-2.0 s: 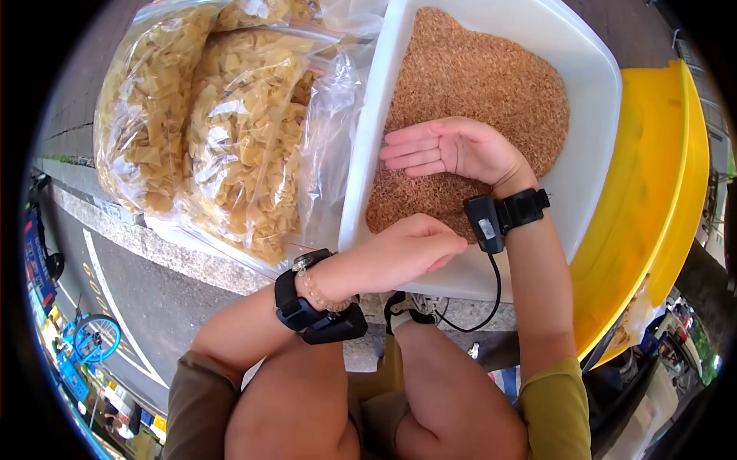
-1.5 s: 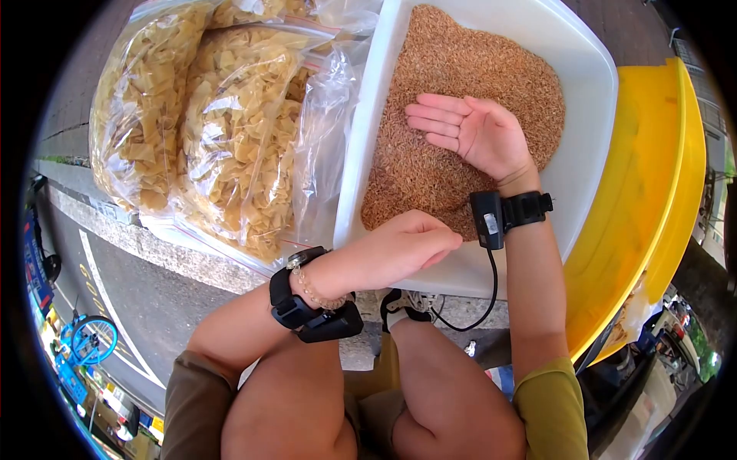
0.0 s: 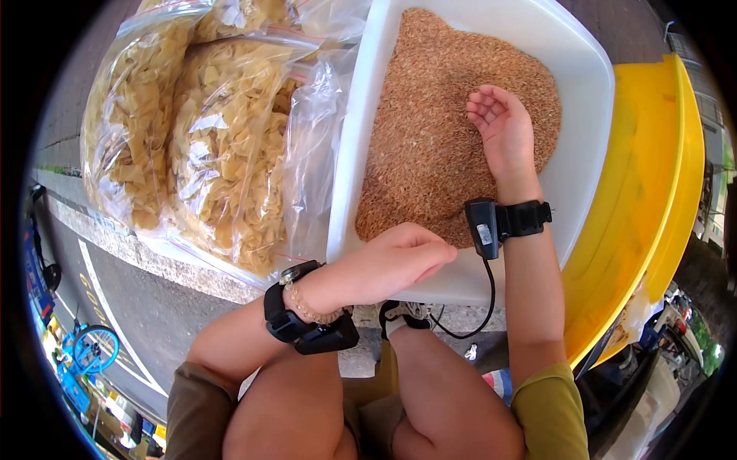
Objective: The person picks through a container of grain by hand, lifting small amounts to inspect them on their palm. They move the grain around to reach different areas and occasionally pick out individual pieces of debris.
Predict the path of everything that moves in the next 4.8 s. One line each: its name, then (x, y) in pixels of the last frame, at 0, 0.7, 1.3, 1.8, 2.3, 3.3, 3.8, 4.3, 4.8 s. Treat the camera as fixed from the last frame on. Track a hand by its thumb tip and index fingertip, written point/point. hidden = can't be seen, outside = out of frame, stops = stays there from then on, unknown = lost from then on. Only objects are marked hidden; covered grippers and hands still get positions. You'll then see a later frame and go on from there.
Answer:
small pale piece of debris: hidden hidden hidden hidden hidden (387, 137) (459, 152) (455, 204) (454, 211)
right hand: (497, 88)/(477, 86) (425, 89)/(420, 74) (477, 69)/(438, 57) (443, 78)/(400, 73) (406, 118)/(402, 107) (401, 136)/(404, 131) (459, 150)/(459, 148) (464, 201)/(461, 203) (462, 205)/(466, 203)

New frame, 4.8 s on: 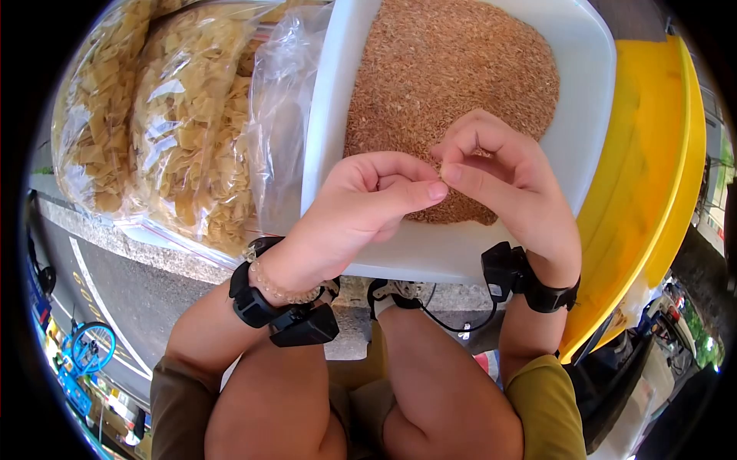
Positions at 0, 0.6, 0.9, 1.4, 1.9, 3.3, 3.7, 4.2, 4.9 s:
reddish-brown grain: (449, 97) (449, 97) (449, 97) (449, 97) (449, 97) (462, 87) (472, 83) (467, 92) (457, 94)
small pale piece of debris: (441, 175) (437, 189) hidden hidden hidden hidden hidden hidden hidden
left hand: (435, 182)/(436, 182) (436, 191)/(435, 193) (420, 205)/(417, 221) (428, 257)/(403, 264) (421, 265)/(396, 267) (435, 243)/(404, 263) (435, 245)/(409, 264) (436, 242)/(414, 262) (433, 235)/(405, 255)
right hand: (450, 168)/(455, 166) (444, 181)/(449, 175) (455, 175)/(459, 168) (429, 126)/(434, 125) (416, 106)/(418, 105) (449, 57)/(435, 41) (386, 145)/(384, 105) (473, 108)/(479, 118) (497, 60)/(452, 42)

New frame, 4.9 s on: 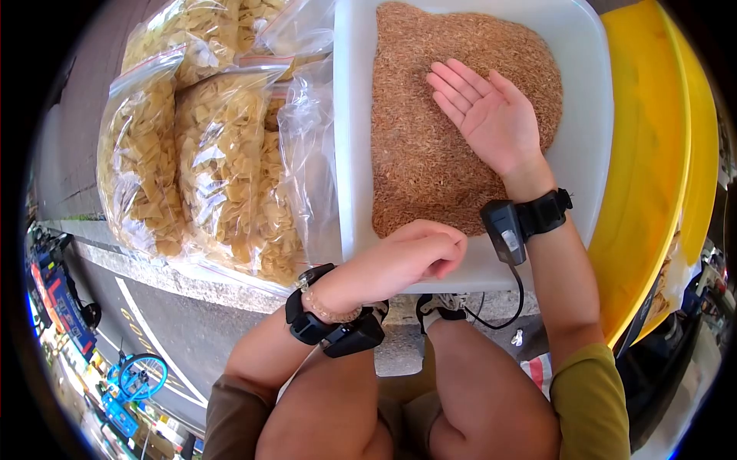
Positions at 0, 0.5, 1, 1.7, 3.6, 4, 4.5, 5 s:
left hand: (455, 249)/(433, 270) (457, 249)/(434, 272) (455, 250)/(431, 272) (454, 246)/(432, 269) (455, 247)/(434, 268) (452, 247)/(432, 270) (453, 241)/(434, 265) (420, 184)/(417, 213)
right hand: (492, 71)/(448, 63) (469, 73)/(416, 80) (519, 70)/(482, 61) (428, 91)/(424, 84) (475, 47)/(424, 48) (520, 46)/(479, 36) (533, 49)/(495, 34) (531, 51)/(496, 39)

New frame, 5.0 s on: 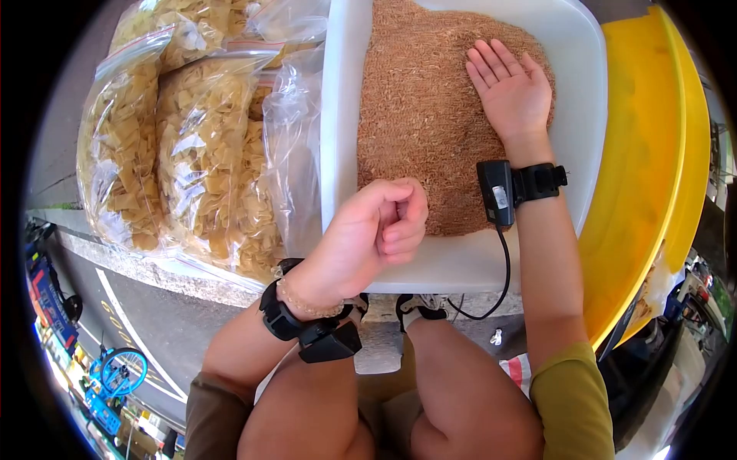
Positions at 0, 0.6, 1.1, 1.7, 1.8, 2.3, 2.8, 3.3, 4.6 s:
left hand: (407, 182)/(404, 211) (416, 193)/(406, 225) (450, 244)/(420, 272) (449, 226)/(426, 263) (448, 222)/(432, 256) (434, 203)/(407, 245) (438, 221)/(408, 246) (439, 223)/(409, 247) (441, 229)/(411, 252)
right hand: (528, 54)/(493, 40) (485, 47)/(436, 41) (510, 53)/(472, 39) (525, 59)/(492, 44) (527, 59)/(495, 44) (529, 60)/(499, 45) (446, 92)/(448, 85) (444, 100)/(445, 91) (450, 93)/(455, 88)

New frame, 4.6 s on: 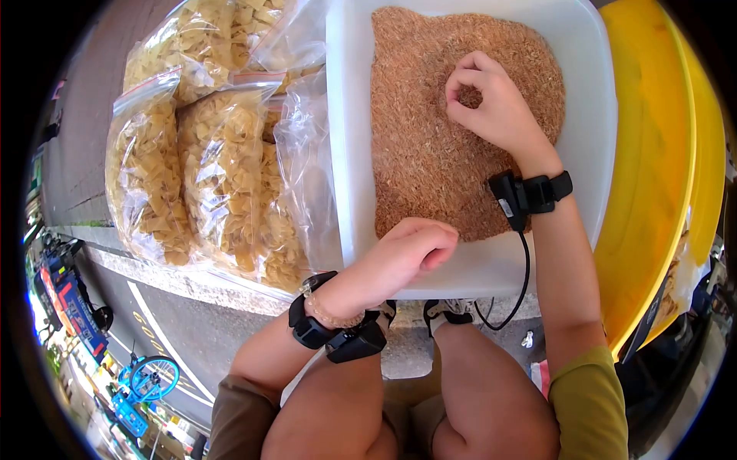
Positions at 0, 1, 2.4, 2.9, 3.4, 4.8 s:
left hand: (451, 236)/(422, 260) (461, 251)/(428, 272) outside (111, 433)/(177, 453) (474, 253)/(443, 272) (465, 249)/(441, 262)
right hand: (455, 100)/(460, 95) (441, 108)/(416, 130) (548, 50)/(515, 34) (577, 57)/(543, 32) (527, 94)/(517, 107) (448, 87)/(392, 112)

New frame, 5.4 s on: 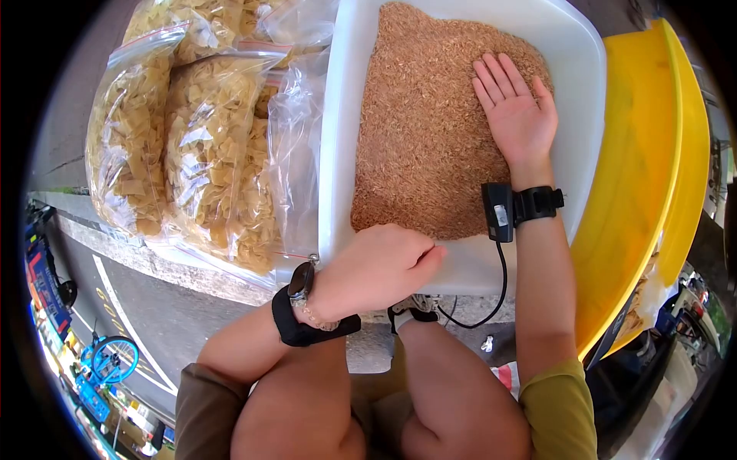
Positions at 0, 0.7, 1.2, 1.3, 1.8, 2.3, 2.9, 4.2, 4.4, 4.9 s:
reddish-brown grain: (447, 122) (441, 128) (445, 131) (446, 132) (448, 123) (426, 219) (430, 221) (463, 121) (463, 121) (443, 108)
left hand: (444, 249)/(418, 258) (438, 251)/(413, 259) (442, 254)/(414, 261) (442, 253)/(414, 262) (441, 258)/(413, 266) (414, 321)/(386, 341) (364, 376)/(340, 364) (313, 287)/(290, 349) (454, 337)/(405, 338) (449, 317)/(409, 319)
right hand: (538, 75)/(499, 56) (521, 73)/(485, 56) (488, 74)/(443, 65) (478, 75)/(432, 70) (402, 168)/(383, 197) (403, 181)/(385, 206) (404, 185)/(383, 194) (387, 249)/(388, 245) (382, 224)/(381, 222) (387, 214)/(376, 211)

